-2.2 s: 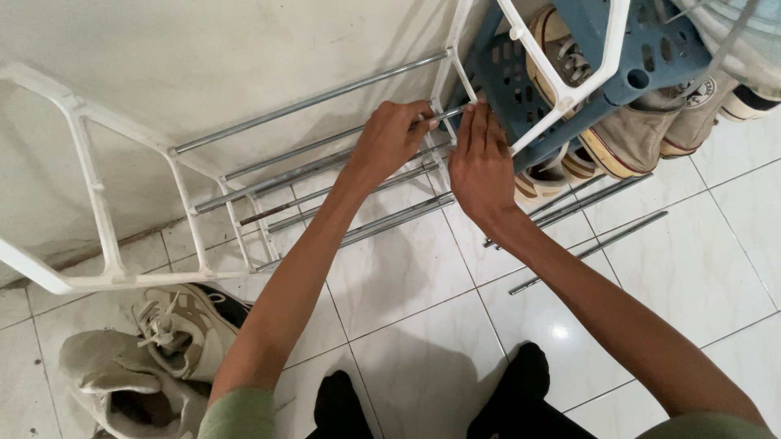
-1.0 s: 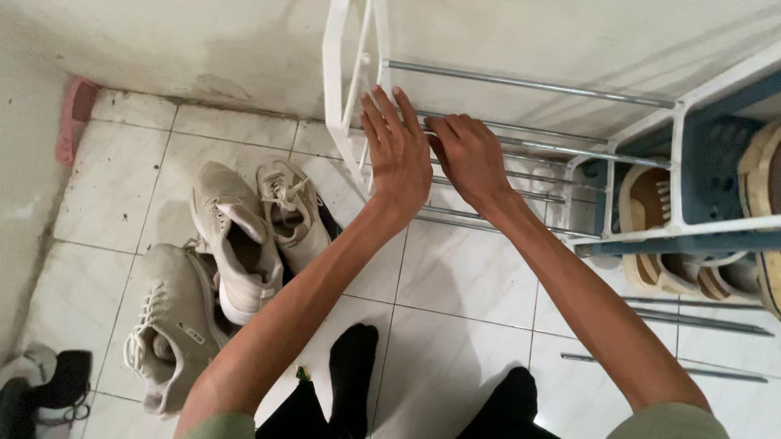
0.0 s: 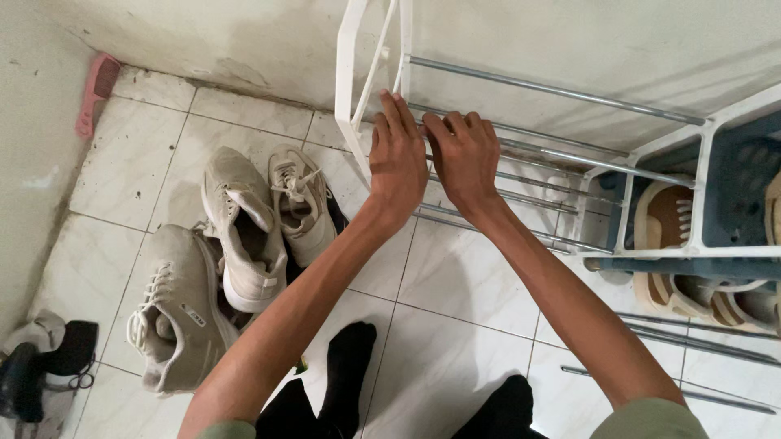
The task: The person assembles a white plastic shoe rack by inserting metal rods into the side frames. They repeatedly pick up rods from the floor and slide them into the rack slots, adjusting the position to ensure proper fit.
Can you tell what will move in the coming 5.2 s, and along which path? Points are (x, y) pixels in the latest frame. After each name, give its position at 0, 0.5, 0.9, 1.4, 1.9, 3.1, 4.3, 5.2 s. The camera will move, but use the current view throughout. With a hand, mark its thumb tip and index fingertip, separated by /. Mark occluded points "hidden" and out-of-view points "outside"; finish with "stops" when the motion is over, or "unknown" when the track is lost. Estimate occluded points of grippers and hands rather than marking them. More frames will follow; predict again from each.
silver metal rod: (681, 393) (681, 393) (681, 393) (681, 393) (681, 393) (681, 393) (689, 399) (702, 321)
left hand: (404, 154)/(393, 101) (401, 152)/(392, 100) (420, 142)/(411, 98) (527, 148)/(539, 134) (651, 219)/(648, 215) (658, 379)/(684, 356) (624, 374)/(634, 369) (599, 282)/(598, 276)
right hand: (430, 130)/(427, 122) (428, 123)/(426, 128) (439, 118)/(443, 123) (550, 142)/(557, 156) (676, 234)/(677, 239) (702, 408)/(708, 407) (668, 397)/(674, 390) (661, 312)/(669, 316)

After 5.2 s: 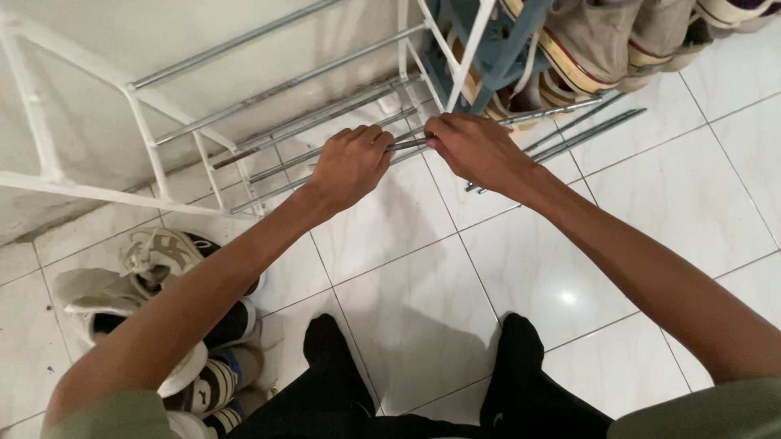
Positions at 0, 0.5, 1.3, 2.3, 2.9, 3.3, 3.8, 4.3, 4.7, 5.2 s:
silver metal rod: (470, 127) (349, 133) (308, 115) (335, 113) (333, 130) (330, 122) (338, 116) (337, 115) (331, 103) (332, 116)
left hand: (388, 155)/(384, 151) (262, 155)/(256, 147) (208, 158)/(203, 145) (212, 203)/(201, 174) (180, 219)/(166, 216) (169, 206)/(150, 200) (174, 200)/(157, 193) stops
right hand: (430, 144)/(439, 142) (296, 145)/(301, 139) (219, 148)/(255, 137) (227, 184)/(227, 163) (208, 193)/(214, 186) (207, 186)/(214, 180) (206, 183)/(217, 177) (209, 182)/(221, 173) (204, 179)/(214, 170) (202, 187)/(205, 179)

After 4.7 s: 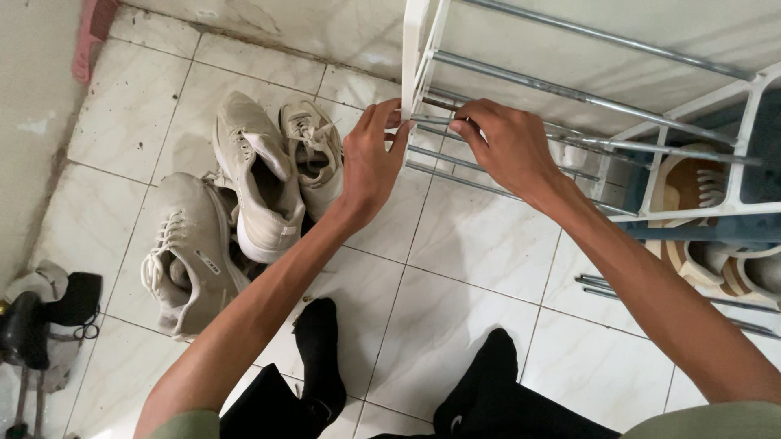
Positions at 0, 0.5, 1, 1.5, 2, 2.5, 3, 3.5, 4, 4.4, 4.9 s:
silver metal rod: (586, 139) (577, 149) (573, 151) (570, 155) (564, 154) (565, 162) (570, 152) (565, 165) (566, 154) (560, 165) (570, 154)
left hand: (410, 123)/(402, 102) (407, 122)/(401, 100) (409, 122)/(402, 106) (410, 122)/(403, 109) (407, 125)/(400, 115) (408, 124)/(400, 116) (407, 124)/(401, 115) (407, 124)/(400, 115) (405, 125)/(398, 116) (405, 125)/(397, 116) (427, 140)/(406, 149)
right hand: (452, 125)/(461, 123) (444, 130)/(452, 126) (443, 127)/(446, 136) (436, 131)/(445, 127) (439, 131)/(445, 130) (431, 129)/(438, 126) (431, 128)/(439, 118) (428, 125)/(432, 122) (436, 131)/(444, 126) (428, 129)/(435, 127) (439, 125)/(448, 125)

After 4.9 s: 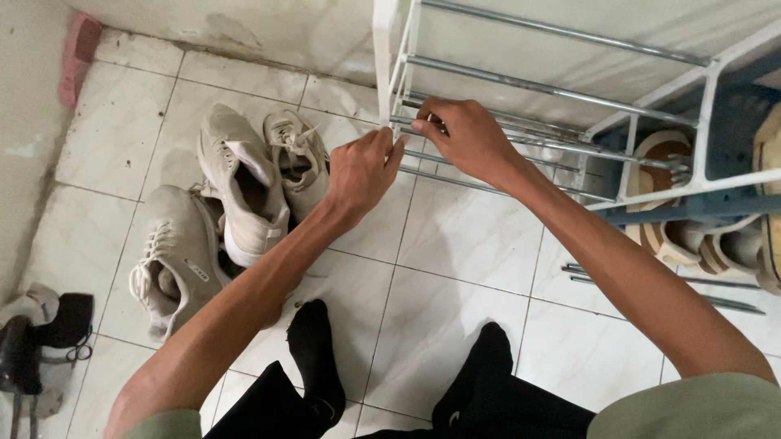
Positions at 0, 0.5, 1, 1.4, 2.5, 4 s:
silver metal rod: (539, 143) (512, 147) (535, 155) (541, 156) (529, 154) (535, 153)
left hand: (405, 141)/(385, 151) (468, 147)/(456, 154) (558, 164)/(566, 149) (592, 167)/(606, 154) (668, 181)/(682, 177) (670, 184)/(686, 177)
right hand: (414, 126)/(423, 126) (476, 148)/(493, 141) (577, 168)/(579, 159) (610, 175)/(613, 163) (696, 197)/(714, 196) (696, 191)/(707, 188)

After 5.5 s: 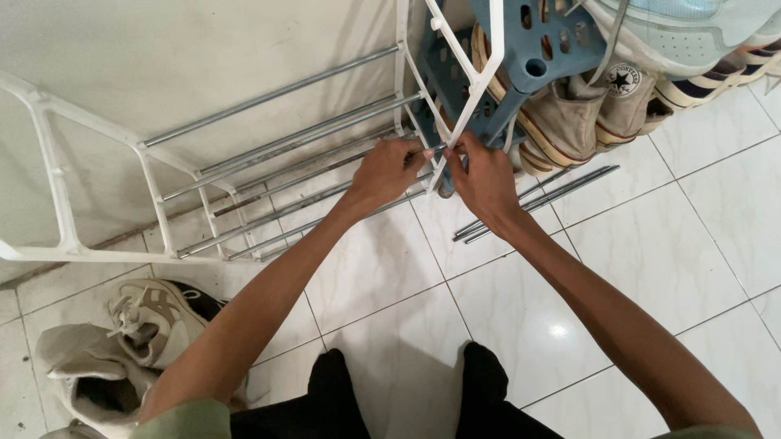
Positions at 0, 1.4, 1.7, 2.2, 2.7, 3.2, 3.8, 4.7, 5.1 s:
left hand: (432, 152)/(419, 165) (409, 161)/(397, 165) (397, 169)/(392, 161) (406, 159)/(400, 164) (388, 170)/(378, 164) (388, 165)/(378, 168) (379, 172)/(368, 167) stops
right hand: (446, 153)/(452, 148) (444, 152)/(453, 150) (444, 152)/(454, 149) (445, 150)/(453, 146) (445, 149)/(455, 150) (447, 148)/(457, 145) (447, 148)/(457, 146) (447, 148)/(457, 148) (427, 168)/(439, 176)

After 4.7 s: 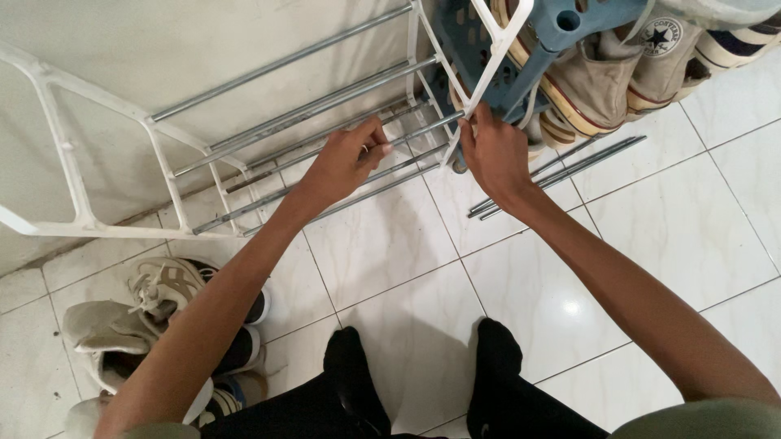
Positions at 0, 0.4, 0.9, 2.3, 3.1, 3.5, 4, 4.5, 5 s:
silver metal rod: (564, 177) (564, 177) (564, 177) (564, 177) (564, 177) (564, 177) (574, 192) (550, 187) (521, 170)
left hand: (388, 150)/(377, 152) (388, 154)/(379, 146) (370, 165)/(373, 157) (513, 200)/(542, 187) (497, 217)/(508, 210) (490, 226)/(500, 218) (486, 221)/(494, 215) (461, 205)/(462, 202) (390, 186)/(390, 175)
right hand: (462, 124)/(473, 125) (441, 146)/(454, 154) (424, 146)/(431, 145) (563, 208)/(572, 202) (561, 201)/(554, 191) (554, 202)/(546, 193) (557, 202)/(546, 194) (524, 199)/(529, 197) (469, 189)/(471, 181)

